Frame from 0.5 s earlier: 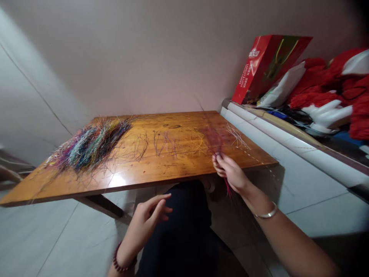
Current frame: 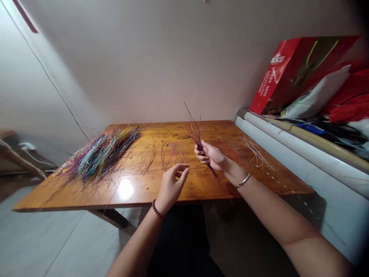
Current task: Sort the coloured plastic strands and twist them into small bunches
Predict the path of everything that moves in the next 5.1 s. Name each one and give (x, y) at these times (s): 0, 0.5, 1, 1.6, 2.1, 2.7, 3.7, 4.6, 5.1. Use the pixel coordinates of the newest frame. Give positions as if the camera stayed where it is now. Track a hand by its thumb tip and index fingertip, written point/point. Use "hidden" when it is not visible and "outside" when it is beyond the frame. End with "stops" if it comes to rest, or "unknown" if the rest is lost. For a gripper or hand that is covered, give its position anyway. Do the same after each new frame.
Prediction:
bunch of purple and pink strands: (201, 149) (207, 140) (204, 144) (204, 147) (210, 145) (206, 141) (195, 147) (195, 148) (198, 147)
thin purple strand: hidden hidden hidden (194, 140) (175, 134) (173, 152) hidden hidden hidden
left hand: (189, 170)/(189, 167) (192, 145)/(192, 143) (197, 145)/(195, 146) (193, 140)/(192, 142) (175, 132)/(174, 133) (176, 155)/(174, 156) (194, 152)/(193, 155) (191, 148)/(192, 153) (194, 156)/(195, 158)
right hand: (201, 141)/(198, 151) (202, 138)/(203, 143) (199, 143)/(201, 147) (198, 146)/(201, 149) (207, 141)/(210, 143) (203, 135)/(204, 138) (193, 139)/(194, 138) (194, 140)/(191, 138) (197, 137)/(200, 138)

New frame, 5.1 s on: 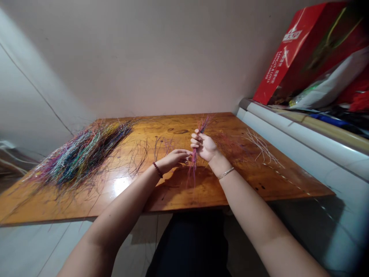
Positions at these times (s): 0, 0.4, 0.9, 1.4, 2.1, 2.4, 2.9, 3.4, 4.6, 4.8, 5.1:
bunch of purple and pink strands: (197, 144) (203, 145) (205, 143) (210, 140) (206, 140) (204, 141) (201, 142) stops
thin pink strand: hidden (197, 175) (197, 185) (178, 184) (178, 155) (164, 146) (167, 151) hidden hidden hidden hidden
thin pink strand: hidden hidden hidden hidden hidden hidden hidden hidden (194, 167) (186, 183) (184, 186)
left hand: (192, 155)/(193, 157) (192, 169)/(199, 165) (196, 180)/(199, 179) (174, 180)/(179, 179) (178, 146)/(180, 143) (164, 136)/(164, 138) (168, 150)/(166, 147) (173, 144)/(169, 144) (192, 167)/(190, 169) (184, 187)/(184, 188) (193, 172)/(194, 174)
right hand: (196, 132)/(199, 133) (203, 131)/(207, 130) (206, 130)/(210, 129) (210, 129)/(214, 128) (203, 130)/(207, 130) (202, 131)/(205, 131) (199, 132)/(201, 133) (194, 134)/(196, 134) (196, 133)/(198, 132) stops

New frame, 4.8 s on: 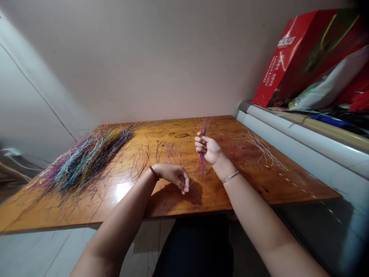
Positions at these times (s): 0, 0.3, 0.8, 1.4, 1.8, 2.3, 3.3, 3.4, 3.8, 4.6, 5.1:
thin pink strand: (188, 187) (186, 190) (177, 183) (172, 156) hidden hidden hidden hidden hidden hidden hidden
left hand: (187, 192)/(187, 192) (195, 176)/(196, 178) (183, 171)/(182, 176) (173, 152)/(169, 155) (197, 160)/(193, 163) (197, 162)/(195, 167) (199, 162)/(196, 166) (199, 163)/(197, 166) (199, 165)/(197, 167) (193, 169)/(192, 173) (191, 178)/(190, 182)

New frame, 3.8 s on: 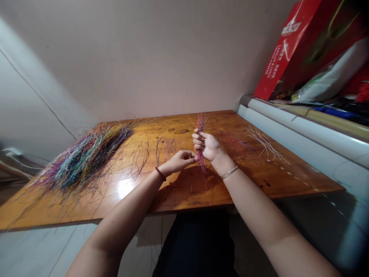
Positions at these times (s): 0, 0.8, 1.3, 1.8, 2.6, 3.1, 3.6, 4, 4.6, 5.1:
bunch of purple and pink strands: (200, 142) (202, 141) (206, 140) (209, 138) (206, 139) (212, 139) (212, 139) (210, 140) stops
thin pale pink strand: hidden (195, 178) (195, 176) (193, 180) (196, 173) (171, 154) (159, 145) (168, 150) (162, 142) (172, 153)
left hand: (199, 160)/(197, 163) (193, 165)/(192, 169) (191, 173)/(190, 178) (187, 178)/(191, 183) (193, 162)/(194, 166) (166, 147)/(167, 148) (152, 128)/(157, 126) (168, 145)/(166, 147) (160, 134)/(160, 132) (171, 151)/(171, 153)
right hand: (196, 132)/(199, 132) (200, 130)/(203, 130) (204, 129)/(208, 127) (206, 128)/(210, 126) (204, 129)/(207, 128) (212, 127)/(216, 124) (212, 127)/(217, 125) (209, 129)/(213, 126) unknown

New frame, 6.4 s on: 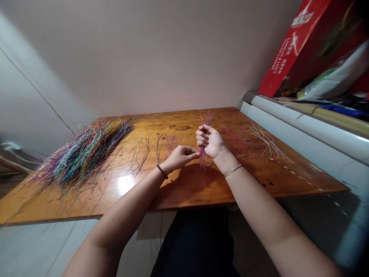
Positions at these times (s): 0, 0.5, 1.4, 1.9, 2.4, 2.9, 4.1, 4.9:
bunch of purple and pink strands: (203, 140) (200, 140) (210, 138) (206, 139) (205, 140) (211, 138) (193, 141) (190, 141)
thin orange-red strand: hidden (192, 172) (192, 170) (184, 177) (187, 179) (178, 186) hidden hidden
left hand: (202, 155)/(198, 158) (198, 150)/(195, 154) (191, 171)/(188, 172) (198, 158)/(199, 165) (199, 160)/(201, 163) (192, 175)/(191, 177) (184, 136)/(187, 137) (174, 130)/(173, 131)
right hand: (202, 126)/(204, 129) (200, 128)/(201, 126) (212, 122)/(215, 124) (208, 122)/(211, 129) (206, 123)/(209, 130) (214, 121)/(218, 127) (189, 134)/(184, 135) (183, 138)/(179, 139)

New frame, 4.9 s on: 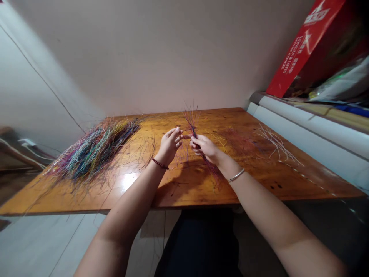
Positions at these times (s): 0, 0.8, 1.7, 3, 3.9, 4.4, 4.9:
bunch of purple and pink strands: (196, 140) (193, 140) (196, 140) (197, 140) (202, 143) stops
thin reddish strand: hidden hidden hidden (189, 129) (186, 134) (164, 120) (188, 137)
left hand: (181, 129)/(180, 131) (187, 131)/(187, 135) (189, 133)/(188, 136) (188, 134)/(190, 130) (179, 128)/(181, 128) (167, 127)/(170, 124) (188, 131)/(188, 132)
right hand: (190, 138)/(186, 138) (187, 137)/(188, 144) (190, 136)/(188, 141) (191, 135)/(189, 141) (195, 134)/(196, 140) (195, 137)/(197, 141) (193, 136)/(193, 140)

